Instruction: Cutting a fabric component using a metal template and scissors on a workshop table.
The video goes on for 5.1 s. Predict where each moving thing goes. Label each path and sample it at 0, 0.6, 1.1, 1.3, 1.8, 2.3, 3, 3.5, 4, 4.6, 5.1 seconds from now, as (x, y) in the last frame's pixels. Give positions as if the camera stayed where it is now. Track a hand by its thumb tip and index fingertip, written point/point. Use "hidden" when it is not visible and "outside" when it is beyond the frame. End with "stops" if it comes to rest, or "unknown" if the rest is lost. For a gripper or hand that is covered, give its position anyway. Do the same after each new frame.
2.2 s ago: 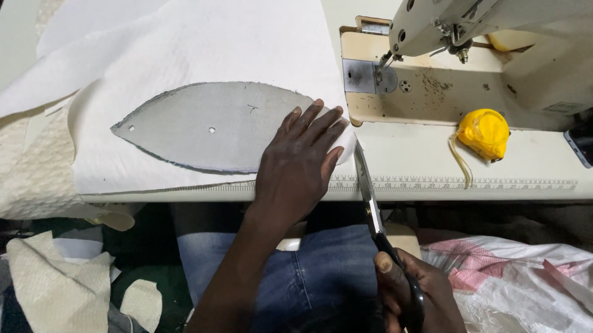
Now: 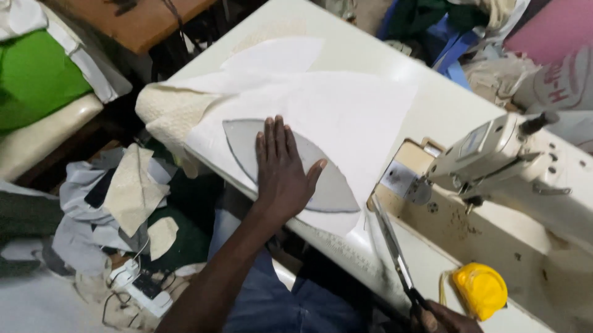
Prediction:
large black-handled scissors: (402, 268) (408, 278) (395, 264) (387, 260) (384, 265) (380, 256) (381, 244) (384, 245) (386, 249) (374, 231) (376, 228)
left hand: (326, 161)/(286, 122) (349, 188)/(322, 148) (353, 194)/(330, 154) (355, 205)/(334, 166) (351, 204)/(337, 166) (351, 202)/(336, 165) (351, 203)/(335, 165) stops
right hand: (431, 305)/(422, 314) (450, 330)/(441, 309) (414, 305)/(421, 328) (402, 307)/(406, 325) (391, 305)/(403, 325) (383, 291)/(389, 315) (389, 282)/(402, 306) (391, 279)/(407, 303) (400, 287)/(415, 305) (381, 263)/(404, 287) (382, 264)/(411, 283)

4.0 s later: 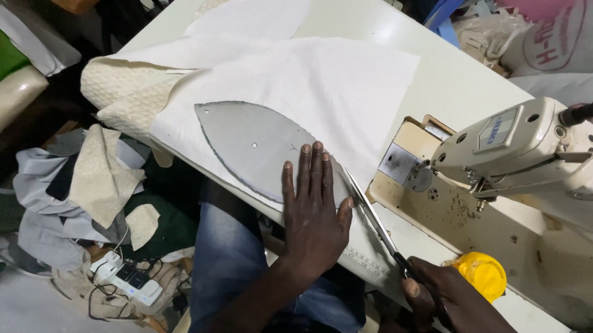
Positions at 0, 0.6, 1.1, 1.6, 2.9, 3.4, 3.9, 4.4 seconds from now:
large black-handled scissors: (385, 238) (374, 222) (376, 218) (371, 212) (366, 189) (356, 176) (350, 166) (342, 158)
right hand: (401, 279)/(416, 295) (383, 257)/(407, 280) (384, 258)/(414, 275) (379, 250)/(410, 266) (373, 221)/(399, 236) (366, 211)/(399, 220) (361, 201)/(390, 212) (354, 194)/(388, 200)

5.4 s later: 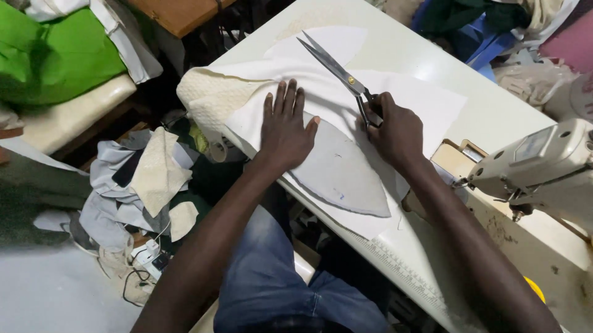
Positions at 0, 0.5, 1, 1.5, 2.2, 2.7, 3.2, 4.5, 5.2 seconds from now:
large black-handled scissors: (353, 83) (377, 100) (379, 204) (350, 245) (335, 223) (337, 223) (338, 210) (331, 199) (337, 188)
gray leaf-shaped template: (332, 166) (305, 171) (301, 165) (299, 158) stops
white fabric sheet with cream textured backing: (335, 111) (349, 121) (350, 141) (345, 142) (347, 135) stops
left hand: (320, 118)/(302, 93) (331, 127)/(336, 94) (318, 150)/(318, 114) (323, 166)/(322, 133) (320, 167)/(320, 132) (327, 169)/(327, 133) (325, 171)/(328, 135) (318, 162)/(313, 125) (318, 162)/(312, 124)
right hand: (366, 127)/(377, 109) (374, 139)/(394, 140) (376, 244)/(380, 282) (357, 288)/(354, 317) (317, 262)/(340, 285) (311, 252)/(331, 274) (314, 239)/(334, 264) (323, 227)/(332, 261) (330, 216)/(340, 246)

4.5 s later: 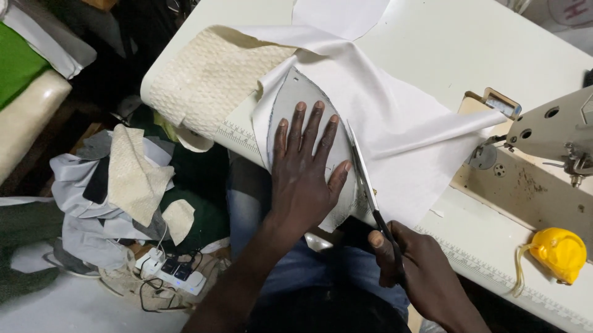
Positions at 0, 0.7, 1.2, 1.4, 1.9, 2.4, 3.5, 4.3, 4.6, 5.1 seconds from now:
large black-handled scissors: (371, 196) (373, 182) (375, 176) (377, 172) (375, 167) (373, 156) (364, 131) (357, 118) (355, 115) (354, 111)
right hand: (371, 232)/(387, 265) (375, 217)/(390, 245) (377, 207)/(403, 232) (383, 201)/(404, 228) (377, 201)/(410, 222) (375, 189)/(408, 208) (374, 164)/(394, 181) (367, 147)/(400, 163) (362, 146)/(400, 157) (366, 139)/(399, 154)

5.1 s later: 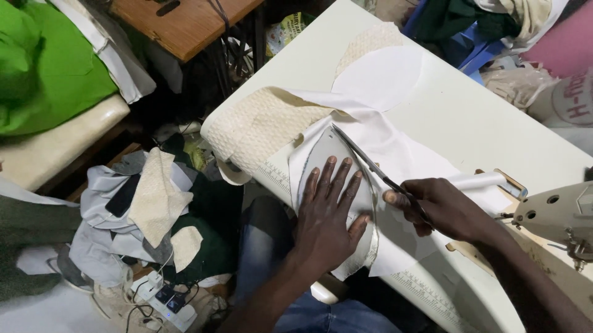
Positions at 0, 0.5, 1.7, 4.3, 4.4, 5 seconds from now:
large black-handled scissors: (377, 170) (423, 197) (415, 121) (437, 119) stops
gray leaf-shaped template: (336, 196) (336, 201) (365, 172) (398, 184) stops
white fabric sheet with cream textured backing: (385, 153) (400, 173) (420, 122) (437, 130) stops
left hand: (369, 215)/(361, 172) (371, 216)/(364, 176) (383, 148)/(371, 119) (403, 133)/(411, 124) (406, 145)/(414, 136) outside
right hand: (386, 196)/(413, 213) (404, 241)/(421, 254) (415, 162)/(433, 151) (433, 157)/(448, 152) (430, 154)/(448, 153) (438, 158)/(448, 153)

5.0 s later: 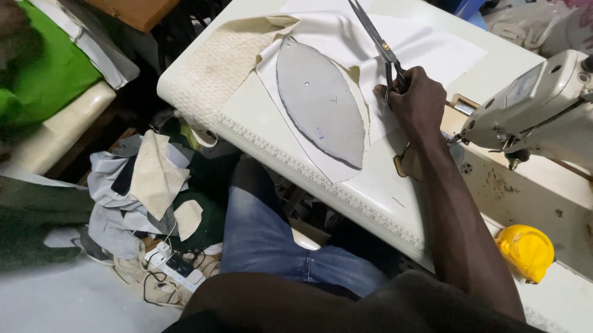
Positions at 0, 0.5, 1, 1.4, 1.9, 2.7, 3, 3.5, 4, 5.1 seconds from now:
large black-handled scissors: (385, 49) (384, 53) (400, 110) (438, 225) (430, 202) (414, 200) (416, 203) (411, 200) (406, 197) (395, 196)
white fabric sheet with cream textured backing: (354, 43) (354, 43) (354, 43) (362, 66) (360, 63) (360, 66) (360, 67) (358, 67) (355, 67) (350, 66)
left hand: (540, 279)/(565, 266) (495, 280)/(517, 267) (308, 184)/(308, 172) (343, 200)/(345, 181) (337, 178)/(338, 177) (342, 179)/(342, 176) (341, 179)/(341, 178) (341, 180)/(341, 178) (340, 178)/(339, 177) (338, 177)/(336, 176)
right hand: (390, 93)/(400, 85) (391, 97)/(400, 86) (404, 149)/(404, 167) (486, 248)/(481, 276) (476, 226)/(479, 237) (457, 226)/(458, 231) (458, 235)/(464, 234) (451, 225)/(450, 230) (443, 222)/(454, 224) (428, 220)/(423, 219)

